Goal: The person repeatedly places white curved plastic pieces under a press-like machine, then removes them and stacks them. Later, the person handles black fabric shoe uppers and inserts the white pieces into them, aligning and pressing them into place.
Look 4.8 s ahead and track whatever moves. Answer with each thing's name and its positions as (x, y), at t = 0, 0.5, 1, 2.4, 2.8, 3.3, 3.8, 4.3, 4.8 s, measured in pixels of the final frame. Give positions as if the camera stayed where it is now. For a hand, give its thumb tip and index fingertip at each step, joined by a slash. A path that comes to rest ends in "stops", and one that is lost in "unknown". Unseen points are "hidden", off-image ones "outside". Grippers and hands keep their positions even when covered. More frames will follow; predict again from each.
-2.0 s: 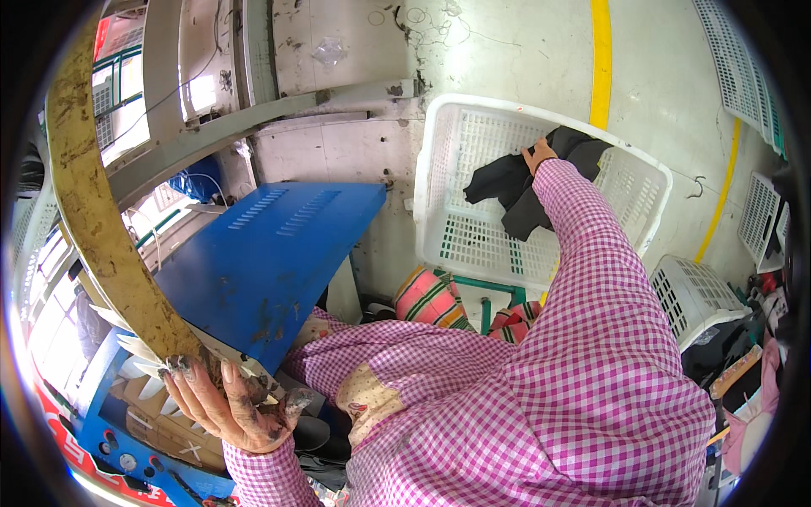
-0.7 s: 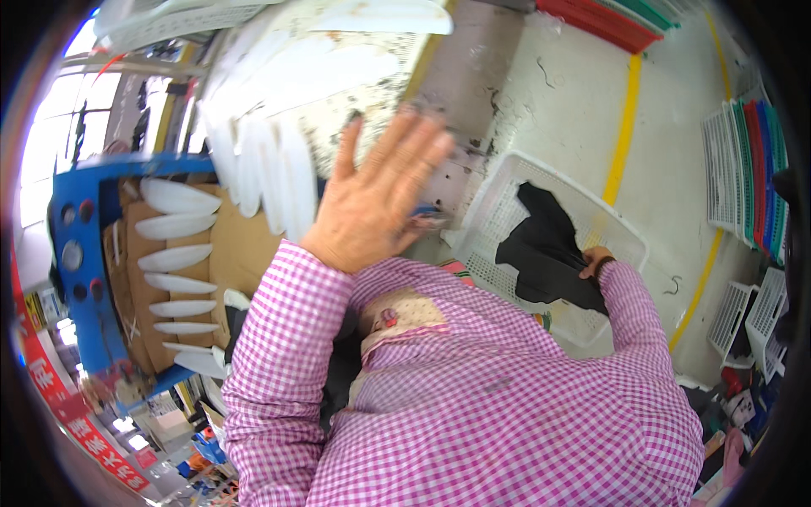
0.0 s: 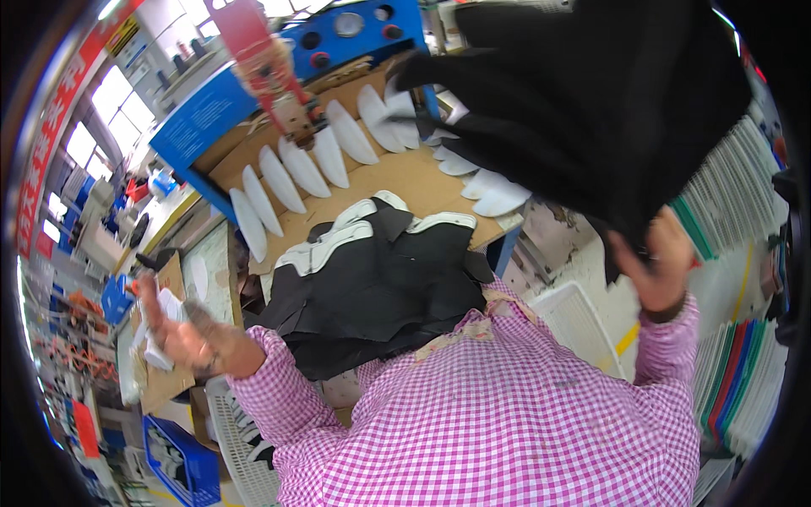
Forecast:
bunch of black shoe uppers: (596, 114) (352, 301) (363, 309) (364, 292) stops
black shoe upper with white trim: hidden hidden (334, 259) (347, 204) (332, 205) (306, 200) (278, 196) (344, 192) (329, 183)
left hand: (188, 299)/(151, 286) (339, 335)/(310, 288) (329, 324)/(315, 283) (290, 271)/(317, 243) (272, 231)/(279, 223) (255, 233)/(258, 226) (210, 269)/(214, 260) (268, 253)/(265, 250) (258, 219)/(252, 215)
right hand: (621, 246)/(627, 200) (413, 325)/(373, 294) (376, 227)/(370, 223) (394, 167)/(393, 160) (387, 171)/(384, 159) (383, 151)/(384, 152) (349, 142)/(349, 145) (446, 143)/(444, 143) (425, 138)/(423, 138)

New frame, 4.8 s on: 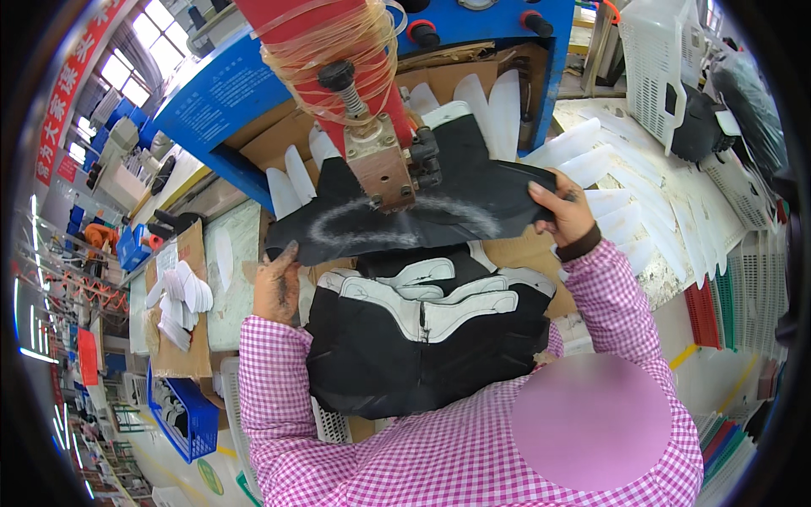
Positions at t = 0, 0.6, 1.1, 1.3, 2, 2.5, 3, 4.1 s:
black shoe upper with white trim: (405, 215) (400, 229) (352, 238) (368, 222) (444, 207) (405, 238) (406, 328) (433, 325)
white curved plastic piece: (625, 256) (625, 256) (625, 256) (625, 256) (625, 256) (625, 256) (625, 256) (663, 240)
left hand: (302, 243)/(294, 227) (297, 283)/(285, 263) (244, 284)/(234, 270) (254, 270)/(248, 258) (313, 253)/(302, 238) (275, 296)/(267, 277) (289, 342)/(287, 324) (457, 327)/(465, 279)
right hand: (540, 187)/(534, 178) (534, 195)/(530, 181) (478, 189)/(477, 177) (498, 172)/(496, 161) (581, 188)/(575, 175) (542, 212)/(537, 191) (598, 302)/(599, 290) (717, 309)/(731, 302)

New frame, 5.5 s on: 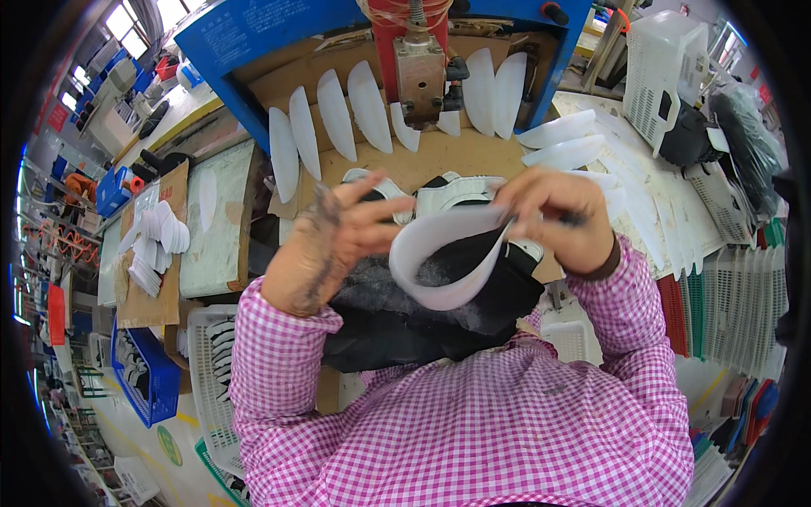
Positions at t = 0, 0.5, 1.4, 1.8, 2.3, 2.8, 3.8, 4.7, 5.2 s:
black shoe upper with white trim: (412, 285) (387, 272) (393, 254) (386, 247) (381, 244) (370, 225) (346, 239) (350, 266) (355, 261)
white curved plastic piece: (437, 260) (458, 221) (403, 277) (399, 278) (401, 276) (377, 279) (347, 286) (352, 298) (312, 299)
left hand: (318, 197)/(382, 185) (337, 316)/(348, 308) (356, 274)/(351, 283) (362, 273)/(358, 282) (371, 289)/(383, 269) (403, 280)/(396, 279) (305, 293)/(303, 280) (335, 314)/(324, 300) (356, 322)/(341, 291)
right hand: (511, 235)/(517, 225) (504, 203)/(507, 192) (454, 300)/(449, 294) (442, 311)/(437, 303) (442, 298)/(448, 289) (408, 302)/(406, 285) (463, 291)/(453, 218) (387, 346)/(366, 300) (386, 337)/(368, 305)

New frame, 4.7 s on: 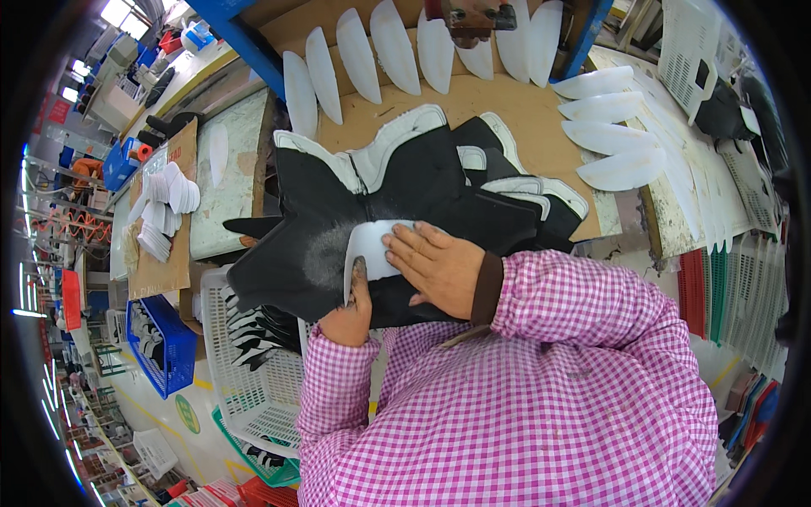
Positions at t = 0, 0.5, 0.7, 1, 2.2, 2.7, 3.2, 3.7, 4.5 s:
black shoe upper with white trim: (374, 215) (378, 211) (293, 214) (232, 195) (259, 193) (261, 196) (260, 169) (242, 393) (272, 357)
white curved plastic piece: (378, 248) (333, 250) (314, 251) (258, 240) (298, 214) (295, 218) (288, 191) hidden hidden
left hand: (359, 266)/(347, 251) (383, 275)/(367, 239) (270, 299)/(252, 282) (219, 313)/(223, 292) (291, 273)/(282, 250) (286, 269)/(281, 248) (260, 319)/(254, 291) (201, 436)/(186, 404) (276, 351)/(267, 357)
right hand: (417, 302)/(394, 250) (415, 292)/(396, 256) (417, 306)/(393, 283) (346, 296)/(332, 233) (287, 212)/(288, 180) (303, 205)/(304, 180) (307, 179)/(274, 154) (264, 302)/(199, 342) (452, 240)/(438, 170)

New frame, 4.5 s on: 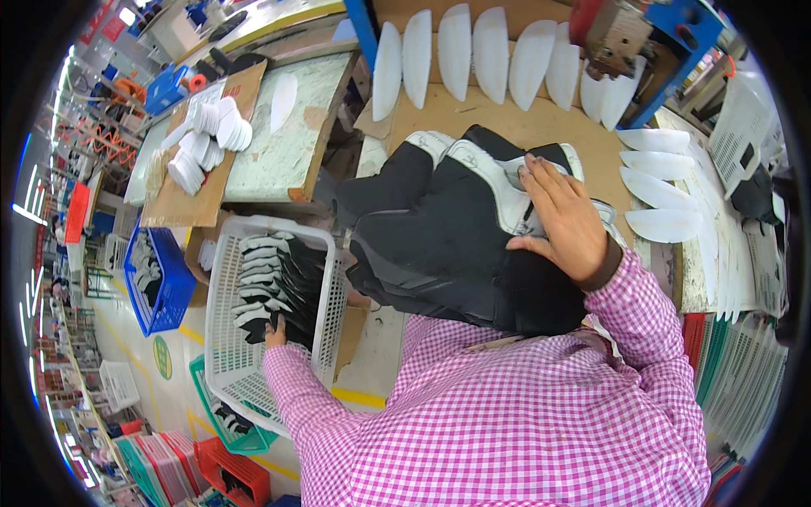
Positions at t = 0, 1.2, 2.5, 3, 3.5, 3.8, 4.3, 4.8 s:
black shoe upper with white trim: (437, 234) (490, 192) (501, 141) (600, 146) (573, 145) (499, 123) (480, 135) (529, 112)
left hand: (279, 318)/(267, 322) (415, 232)/(439, 222) (378, 165)/(383, 151) (498, 120)/(502, 117) (495, 134)/(482, 106) (405, 126)/(391, 101) (371, 150)/(349, 118) (406, 109)/(402, 100)
right hand: (518, 245)/(524, 176) (623, 165)/(626, 127) (625, 154)/(617, 140) (689, 209)/(688, 193) (670, 187)/(670, 171) (628, 164)/(626, 147) (612, 158)/(610, 140) (650, 141)/(646, 125)

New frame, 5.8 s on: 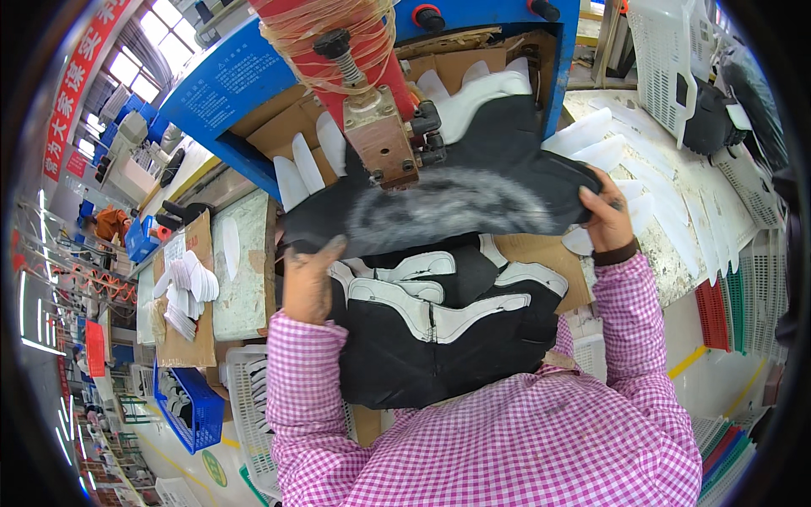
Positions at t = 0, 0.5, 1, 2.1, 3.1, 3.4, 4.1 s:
black shoe upper with white trim: (444, 200) (390, 289) (393, 322) (458, 348) stops
white curved plastic piece: (615, 224) (615, 224) (608, 229) (621, 253) (662, 293) (668, 307) (657, 308)
white curved plastic piece: (599, 198) (599, 198) (599, 198) hidden hidden hidden (578, 190)
left hand: (335, 246)/(321, 227) (255, 311)/(261, 292) (279, 332)/(289, 341) (650, 213)/(662, 196) (626, 202)/(624, 201) (626, 200)/(628, 199) (630, 211)/(625, 198)
right hand: (583, 190)/(576, 165) (535, 337)/(532, 280) (639, 214)/(642, 203) (646, 245)/(658, 238) (685, 316)/(692, 307) (690, 327)/(697, 320) (672, 310)/(676, 298)

